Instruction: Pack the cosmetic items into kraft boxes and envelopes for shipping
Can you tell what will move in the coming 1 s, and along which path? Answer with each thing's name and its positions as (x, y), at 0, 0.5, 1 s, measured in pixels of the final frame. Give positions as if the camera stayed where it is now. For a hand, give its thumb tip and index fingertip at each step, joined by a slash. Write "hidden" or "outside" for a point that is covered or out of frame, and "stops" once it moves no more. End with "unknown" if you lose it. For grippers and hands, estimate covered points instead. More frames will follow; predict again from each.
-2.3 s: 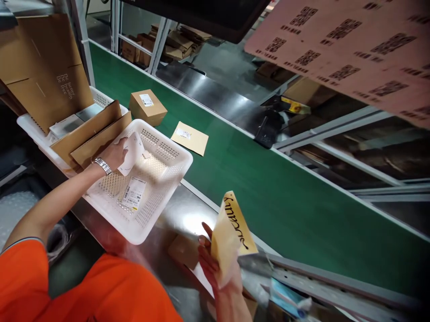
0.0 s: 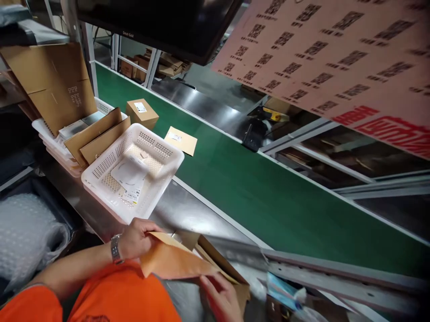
yellow kraft envelope with black lettering: (175, 259) (183, 278) (171, 291)
left hand: (158, 238)/(166, 242) (169, 270)/(176, 245) (163, 268)/(162, 271)
right hand: (197, 273)/(198, 272) (195, 271)/(190, 267) (188, 289)/(184, 293)

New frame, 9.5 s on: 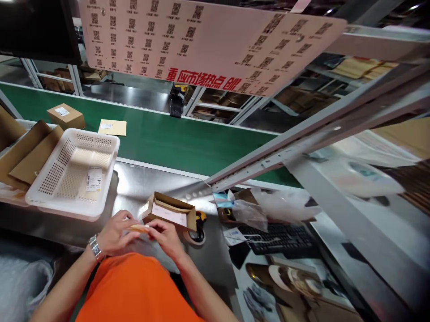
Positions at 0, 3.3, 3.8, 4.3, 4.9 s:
yellow kraft envelope with black lettering: (137, 230) (150, 214) (156, 217) stops
small kraft cardboard box: (171, 213) (157, 218) (158, 219) stops
left hand: (137, 229)/(141, 223) (144, 222)/(144, 204) (153, 238)/(151, 210) unknown

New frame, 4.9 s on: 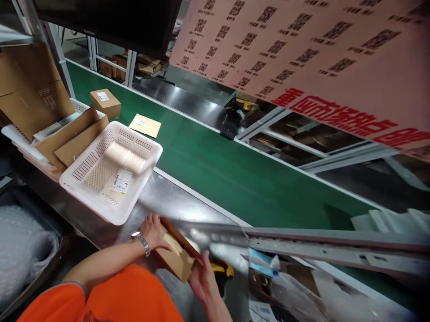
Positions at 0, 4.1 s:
small kraft cardboard box: (177, 250) (165, 264)
yellow tape dispenser: (220, 274) (186, 265)
left hand: (171, 250)/(159, 217) (175, 222)/(172, 237)
right hand: (194, 250)/(181, 248) (201, 280)/(196, 259)

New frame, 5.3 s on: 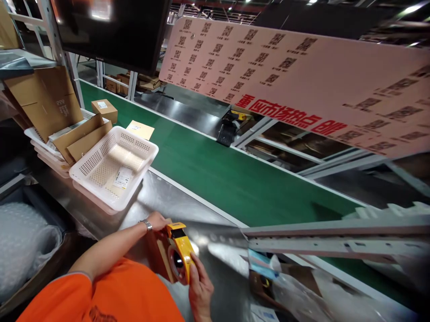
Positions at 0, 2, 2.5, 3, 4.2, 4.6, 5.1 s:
small kraft cardboard box: (162, 252) (168, 247) (173, 246) (177, 247) (178, 233) (178, 229) (182, 234)
yellow tape dispenser: (181, 253) (188, 290) (219, 279) stops
printed shipping label: (122, 178) (122, 178) (122, 178) (122, 178) (128, 165) (131, 160) (158, 227)
left hand: (175, 224)/(169, 232) (161, 217)/(154, 227) (159, 218)/(157, 230) (161, 225)/(160, 245) unknown
right hand: (191, 264)/(187, 253) (191, 303)/(185, 286) (179, 272)/(201, 258) (198, 234)/(193, 232) unknown

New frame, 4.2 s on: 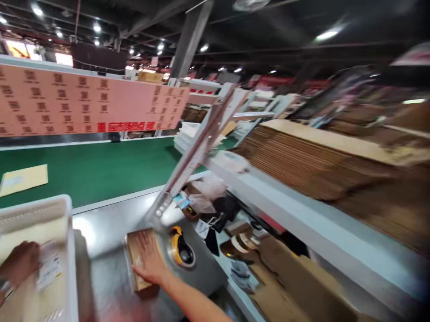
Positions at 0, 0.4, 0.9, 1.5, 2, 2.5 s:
printed shipping label: (39, 260) (38, 252) (124, 305) (150, 287) (162, 291) (176, 291)

